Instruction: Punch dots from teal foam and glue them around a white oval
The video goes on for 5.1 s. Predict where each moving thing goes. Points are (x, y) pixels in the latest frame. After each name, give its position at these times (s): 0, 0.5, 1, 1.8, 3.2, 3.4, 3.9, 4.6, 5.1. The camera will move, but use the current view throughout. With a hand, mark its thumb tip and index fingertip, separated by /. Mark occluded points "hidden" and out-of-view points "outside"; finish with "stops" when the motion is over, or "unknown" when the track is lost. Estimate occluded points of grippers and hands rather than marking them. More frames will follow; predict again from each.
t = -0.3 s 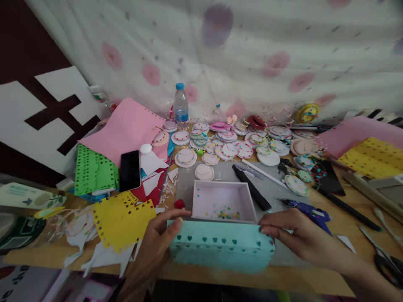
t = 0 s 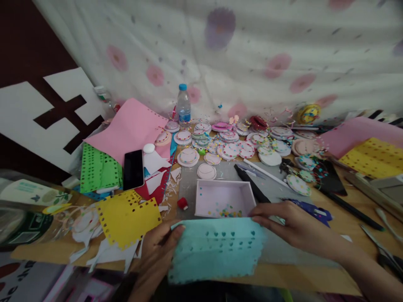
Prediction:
teal foam sheet with punched holes: (217, 247) (230, 286) (240, 243) (244, 250) (244, 252) (243, 253) (236, 246) (232, 242) (235, 251)
small red craft punch: (183, 204) (203, 194) (226, 182) (220, 196) (219, 199) (219, 199) (220, 200) (219, 190) (221, 195)
left hand: (181, 225)/(183, 225) (187, 259)/(200, 253) (204, 201)/(206, 201) (211, 199)/(212, 201) (210, 199)/(209, 199) (211, 198)/(210, 198) (227, 209)/(222, 199) (211, 207)/(210, 195) (206, 218)/(207, 208)
right hand: (255, 216)/(252, 222) (182, 207)/(175, 212) (231, 175)/(218, 176) (221, 194)/(213, 193) (219, 210)/(220, 210) (219, 209)/(220, 209) (223, 207)/(219, 209) (219, 200)/(217, 197) (215, 203)/(217, 201)

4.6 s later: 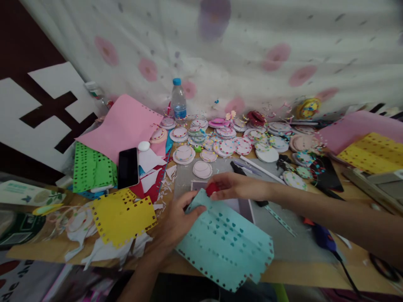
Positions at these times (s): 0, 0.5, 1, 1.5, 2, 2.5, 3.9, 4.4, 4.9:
teal foam sheet with punched holes: (224, 241) (227, 250) (223, 256) (224, 256) (225, 258) (225, 250) (226, 252) (237, 246) (233, 242)
small red craft punch: (212, 190) (214, 194) (214, 195) (215, 190) (214, 192) (219, 198) (218, 208) (214, 202) (220, 205)
left hand: (204, 207)/(204, 194) (199, 217)/(200, 207) (201, 224)/(204, 200) (201, 226)/(203, 197) (202, 228)/(204, 201) (201, 210)/(203, 208) (206, 212)/(206, 210) (202, 206)/(199, 202) (206, 208)/(206, 211)
right hand: (211, 200)/(209, 196) (208, 203)/(211, 200) (208, 203)/(212, 201) (210, 199)/(214, 197) (209, 204)/(213, 198) (216, 201)/(211, 205) (221, 229)/(213, 213) (213, 215)/(211, 207) (221, 220)/(220, 213)

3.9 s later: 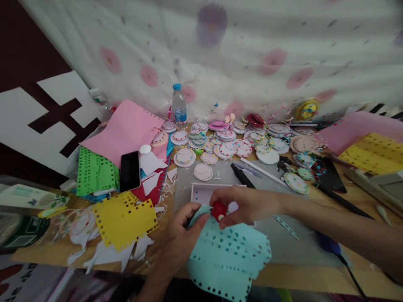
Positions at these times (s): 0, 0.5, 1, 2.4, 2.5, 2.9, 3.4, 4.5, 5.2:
teal foam sheet with punched holes: (227, 254) (238, 248) (234, 245) (236, 243) (237, 249) (235, 247) (230, 246) (224, 246) (236, 262)
small red craft punch: (219, 210) (214, 204) (221, 207) (222, 206) (221, 207) (220, 206) (217, 205) (217, 188) (226, 196)
left hand: (207, 214)/(207, 213) (203, 208)/(200, 205) (206, 210)/(207, 213) (208, 209)/(210, 213) (208, 210)/(211, 213) (209, 207)/(211, 208) (227, 218)/(223, 203) (207, 215)/(209, 197) (213, 210)/(210, 206)
right hand: (221, 231)/(213, 215) (214, 217)/(211, 210) (222, 222)/(220, 216) (224, 221)/(222, 215) (224, 219)/(221, 213) (223, 218)/(219, 212) (223, 213)/(217, 212) (219, 198)/(215, 195) (213, 206)/(215, 202)

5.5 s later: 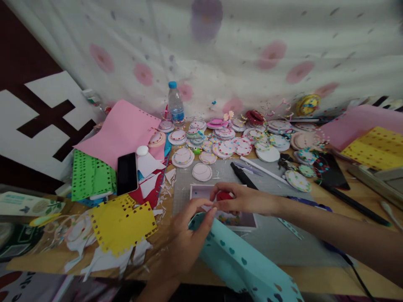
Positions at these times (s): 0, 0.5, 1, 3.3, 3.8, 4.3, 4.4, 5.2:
teal foam sheet with punched holes: (242, 264) (249, 261) (246, 267) (227, 260) (228, 260) (225, 251) (233, 251) (252, 275)
small red craft punch: (224, 197) (222, 197) (225, 196) (220, 218) (218, 221) (213, 214) (215, 217) (223, 222)
left hand: (210, 210)/(211, 206) (209, 207)/(207, 205) (212, 210)/(212, 214) (207, 227)/(203, 225) (208, 229)/(203, 228) unknown
right hand: (211, 206)/(211, 203) (210, 205)/(210, 203) (213, 210)/(213, 201) (220, 234)/(208, 219) (220, 243)/(209, 222) (223, 227)/(220, 221) (226, 220)/(225, 226) (232, 225)/(235, 235)

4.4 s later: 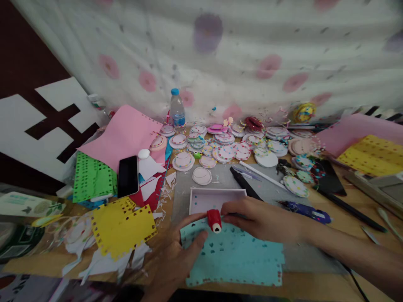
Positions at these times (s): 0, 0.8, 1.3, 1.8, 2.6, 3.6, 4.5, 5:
teal foam sheet with punched holes: (232, 254) (251, 279) (247, 269) (249, 273) (236, 260) (234, 241) (242, 267) (228, 245)
small red craft punch: (215, 220) (222, 225) (221, 217) (220, 216) (216, 210) (216, 201) (213, 201) (210, 189)
left hand: (205, 229)/(202, 216) (234, 242)/(227, 238) (232, 232)/(221, 233) (229, 233)/(222, 230) (225, 226)/(215, 218) (223, 217)/(217, 211) (225, 202)/(218, 203) (216, 194)/(216, 193)
right hand: (225, 222)/(224, 229) (231, 228)/(234, 238) (227, 223)/(231, 230) (227, 221)/(231, 230) (225, 218)/(223, 212) (234, 212)/(233, 213) (238, 230)/(243, 235) (242, 223)/(243, 227)

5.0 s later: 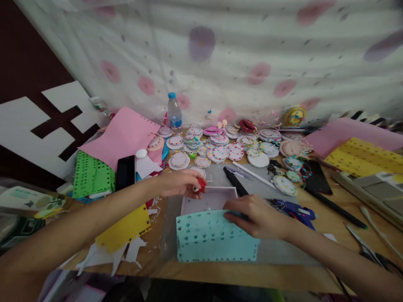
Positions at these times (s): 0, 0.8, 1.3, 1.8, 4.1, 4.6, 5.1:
teal foam sheet with punched holes: (215, 237) (226, 236) (233, 247) (205, 273) (135, 221) stops
small red craft punch: (200, 185) hidden hidden (158, 225) hidden (155, 178) (155, 178)
shallow white box of punched dots: (211, 202) (211, 202) (211, 202) (211, 202) (211, 202) (209, 207) (216, 190)
white layered foam oval: (198, 171) (198, 171) (198, 171) (198, 171) (196, 171) (136, 220) (133, 246)
left hand: (205, 189)/(205, 188) (196, 224)/(199, 231) (197, 230)/(198, 236) (181, 240)/(180, 241) (188, 170)/(190, 173) (115, 208)/(119, 203) (110, 241)/(115, 234)
right hand: (228, 216)/(230, 220) (218, 222)/(211, 223) (216, 231)/(213, 235) (213, 199)/(221, 207) unknown

